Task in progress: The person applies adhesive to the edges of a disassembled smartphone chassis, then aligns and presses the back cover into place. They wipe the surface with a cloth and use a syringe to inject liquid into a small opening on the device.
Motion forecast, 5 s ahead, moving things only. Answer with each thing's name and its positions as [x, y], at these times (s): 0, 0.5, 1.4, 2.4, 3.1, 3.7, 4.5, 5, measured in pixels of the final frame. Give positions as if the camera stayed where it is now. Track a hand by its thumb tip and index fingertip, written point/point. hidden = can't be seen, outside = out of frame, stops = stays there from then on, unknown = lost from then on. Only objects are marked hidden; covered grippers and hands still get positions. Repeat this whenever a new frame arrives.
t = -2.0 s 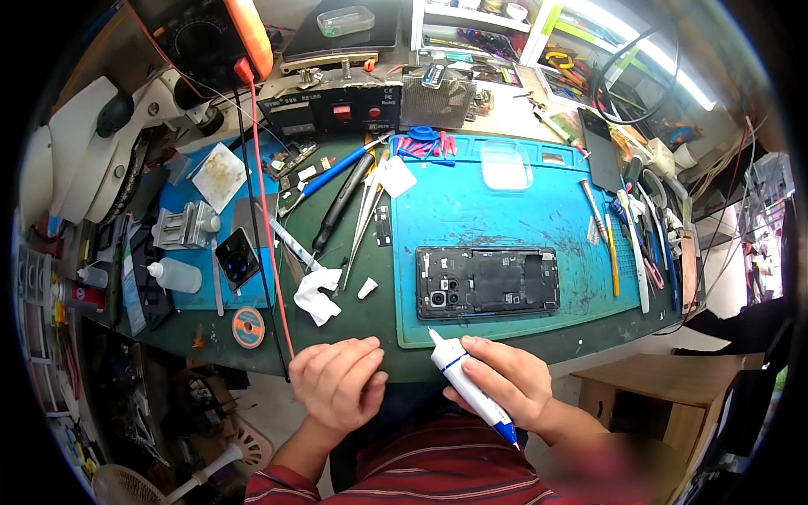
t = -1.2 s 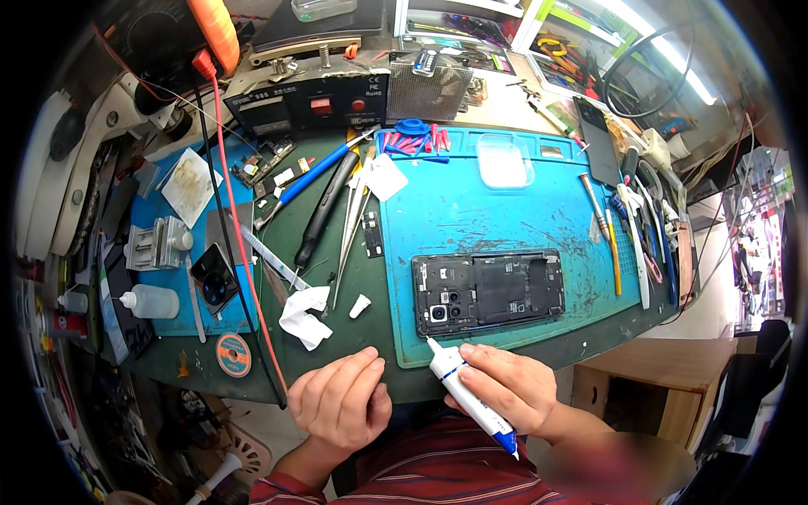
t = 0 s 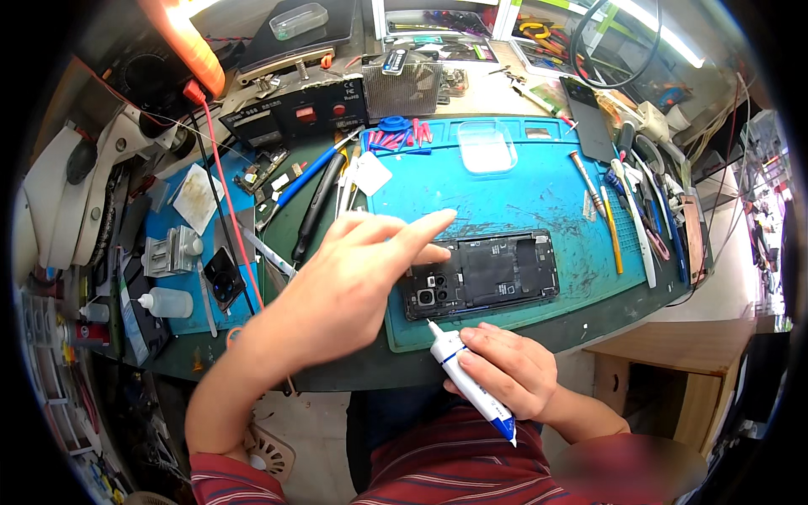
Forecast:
white and blue glue tube: [472, 381] [469, 381] [472, 381] [481, 380] [490, 378] [492, 378] [495, 376] [503, 376]
left hand: [376, 274]/[446, 214] [374, 264]/[443, 210] [371, 266]/[435, 206] [372, 264]/[437, 202] [366, 269]/[434, 198] stops
right hand: [448, 371]/[460, 349] [445, 372]/[455, 349] [456, 366]/[462, 347] [462, 368]/[472, 344] [469, 367]/[482, 344] [471, 367]/[484, 343] [473, 366]/[490, 341] [480, 365]/[496, 341]

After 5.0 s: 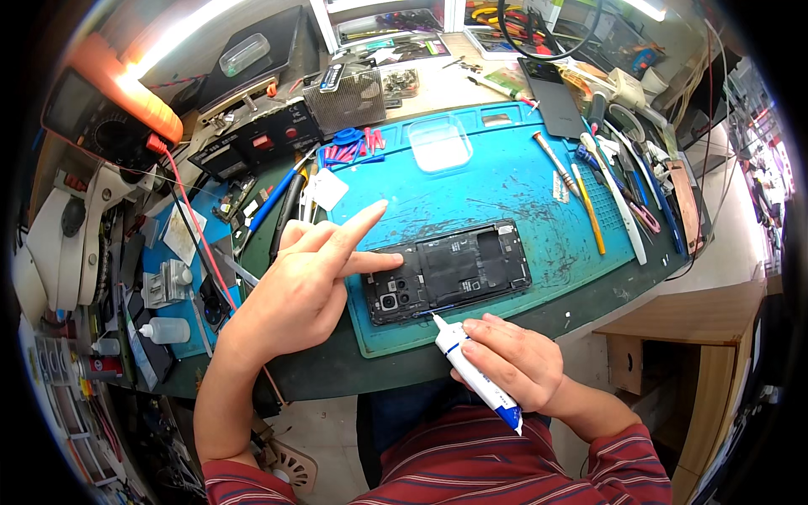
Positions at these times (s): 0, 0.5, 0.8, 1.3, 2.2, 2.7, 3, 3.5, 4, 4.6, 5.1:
white and blue glue tube: [478, 374] [483, 373] [485, 371] [489, 370] [499, 367] [504, 365] [506, 364] [512, 362] [518, 360] [526, 358] [531, 356]
right hand: [456, 364]/[466, 339] [461, 364]/[471, 338] [464, 362]/[473, 338] [468, 363]/[478, 336] [478, 359]/[489, 332] [483, 357]/[494, 330] [484, 356]/[498, 330] [489, 355]/[503, 329] [496, 352]/[510, 327] [505, 349]/[520, 323] [509, 348]/[527, 321]

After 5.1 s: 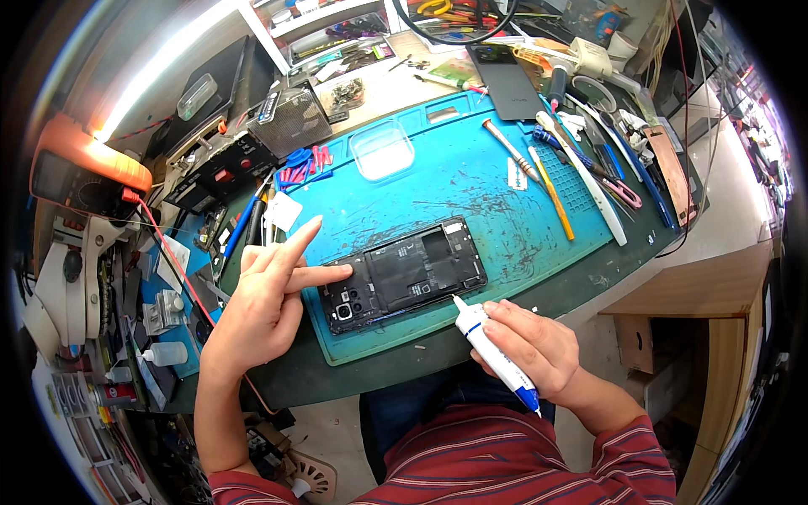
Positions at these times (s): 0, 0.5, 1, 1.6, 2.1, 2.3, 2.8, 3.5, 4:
white and blue glue tube: [496, 355] [504, 352] [508, 351] [513, 349] [518, 347] [520, 345] [523, 342] [619, 349] [264, 468]
right hand: [475, 348]/[487, 320] [482, 344]/[494, 318] [486, 344]/[499, 315] [491, 342]/[509, 317] [497, 339]/[511, 313] [498, 337]/[513, 311] [502, 333]/[519, 309] [633, 323]/[605, 339] [375, 462]/[362, 449]

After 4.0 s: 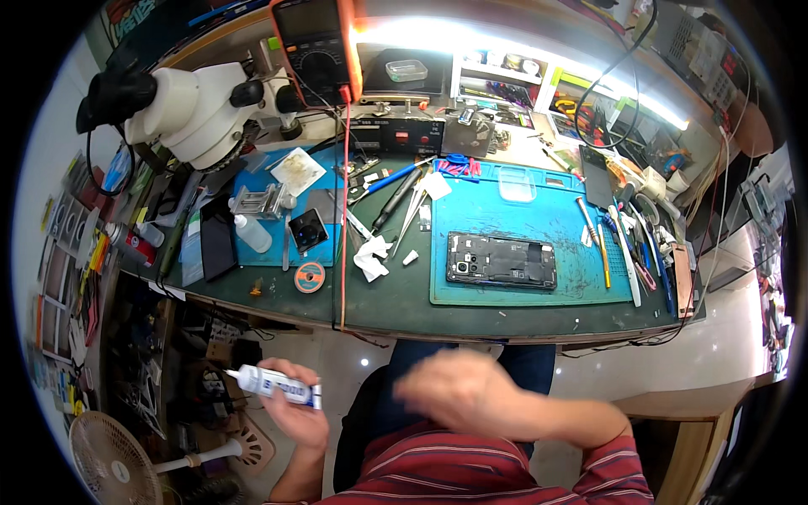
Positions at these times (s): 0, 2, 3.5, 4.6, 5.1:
white and blue glue tube: [278, 385] [398, 376] [404, 378] [511, 410] [594, 345]
small white glue cap: [410, 258] [415, 343] [424, 362] [530, 413] hidden
left hand: [279, 387]/[283, 361] [411, 384]/[404, 360] [421, 389]/[404, 361] [504, 422]/[507, 400] [564, 409]/[577, 360]
right hand: [416, 407]/[408, 392] [422, 345]/[418, 331] [433, 362]/[428, 350] [525, 412]/[526, 427] [626, 369]/[619, 380]

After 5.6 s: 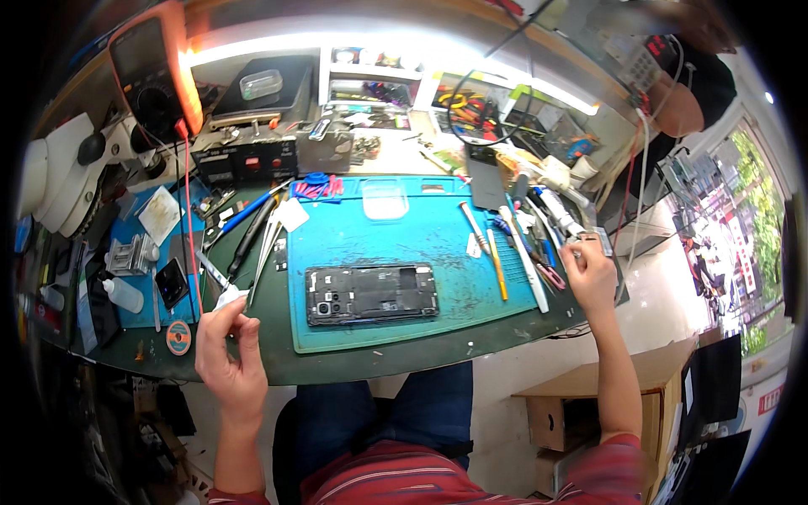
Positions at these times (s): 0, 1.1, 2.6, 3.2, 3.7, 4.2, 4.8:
metal tweezers with yellow grip: hidden [402, 359] hidden [527, 426] [486, 385] [395, 353] [391, 350]
left hand: [255, 321]/[243, 301] [252, 333]/[234, 303] [453, 457]/[463, 443] [487, 437]/[498, 421] [322, 415]/[323, 396] [313, 421]/[305, 411] [315, 423]/[310, 413]
right hand: [561, 256]/[569, 252] [392, 350]/[380, 341] [565, 367]/[570, 355] [516, 430]/[513, 423] [469, 392]/[472, 373] [384, 354]/[378, 339] [382, 355]/[374, 335]

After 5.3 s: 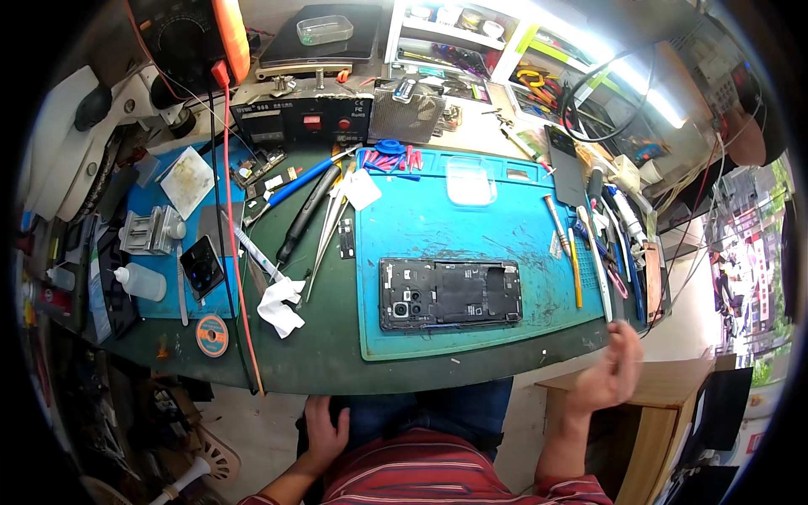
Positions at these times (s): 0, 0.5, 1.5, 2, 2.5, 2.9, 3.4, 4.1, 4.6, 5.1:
dark phone back cover: [567, 167] [567, 167] [558, 161] [614, 160] [462, 427] [381, 450] [340, 455] [289, 500] [295, 483] [305, 484]
left hand: [347, 412]/[333, 392] [516, 439]/[541, 411] [350, 408]/[326, 383] [350, 407]/[334, 382] [413, 414]/[414, 384] [304, 437]/[300, 415] outside outside outside outside
right hand: [617, 339]/[620, 326] [595, 414]/[597, 416] [541, 189]/[567, 178] [615, 180]/[612, 180] [494, 432]/[475, 415] [377, 435]/[366, 426] [333, 442]/[327, 431] [286, 486]/[284, 479] [292, 476]/[297, 467] [302, 479]/[306, 469]

